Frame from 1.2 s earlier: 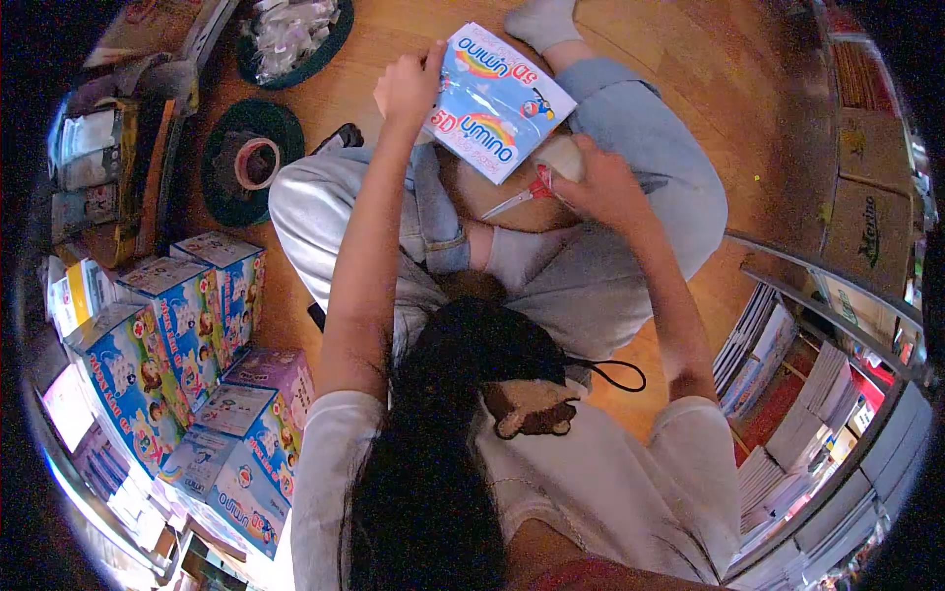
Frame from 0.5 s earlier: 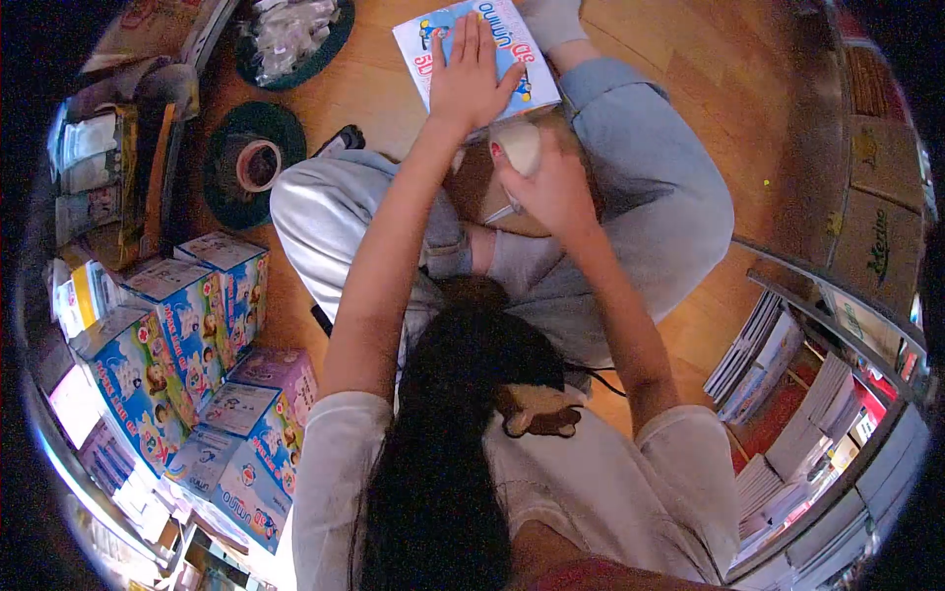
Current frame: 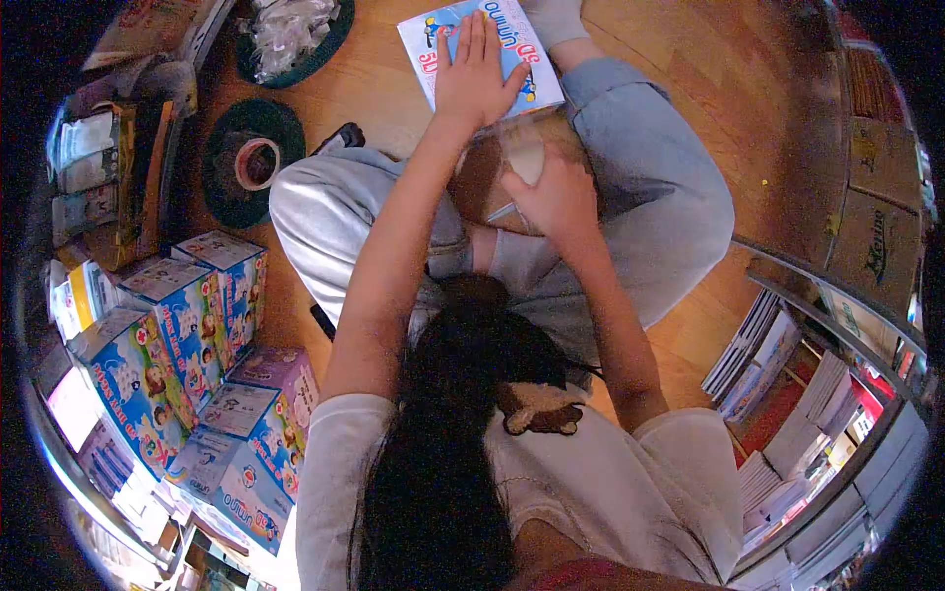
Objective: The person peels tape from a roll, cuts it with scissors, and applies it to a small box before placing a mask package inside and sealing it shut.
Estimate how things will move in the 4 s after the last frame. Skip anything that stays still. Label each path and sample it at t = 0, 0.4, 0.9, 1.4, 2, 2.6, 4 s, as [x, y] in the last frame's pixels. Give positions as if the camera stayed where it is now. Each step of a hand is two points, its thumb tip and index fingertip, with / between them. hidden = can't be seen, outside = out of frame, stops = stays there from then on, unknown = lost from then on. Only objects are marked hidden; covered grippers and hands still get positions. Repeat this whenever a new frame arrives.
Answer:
roll of clear packing tape: [523, 157] [515, 180] [515, 196] stops
red-handled scissors: [506, 210] hidden hidden hidden hidden [586, 182] [534, 155]
left hand: [528, 65]/[489, 19] [482, 29]/outside [452, 171]/[455, 148] [495, 183]/[504, 168] [495, 184]/[497, 163] stops
right hand: [507, 176]/[547, 157] [502, 185]/[539, 172] [496, 188]/[537, 178] [551, 166]/[560, 167] [550, 189]/[539, 169] [631, 208]/[625, 178] [588, 165]/[567, 151]

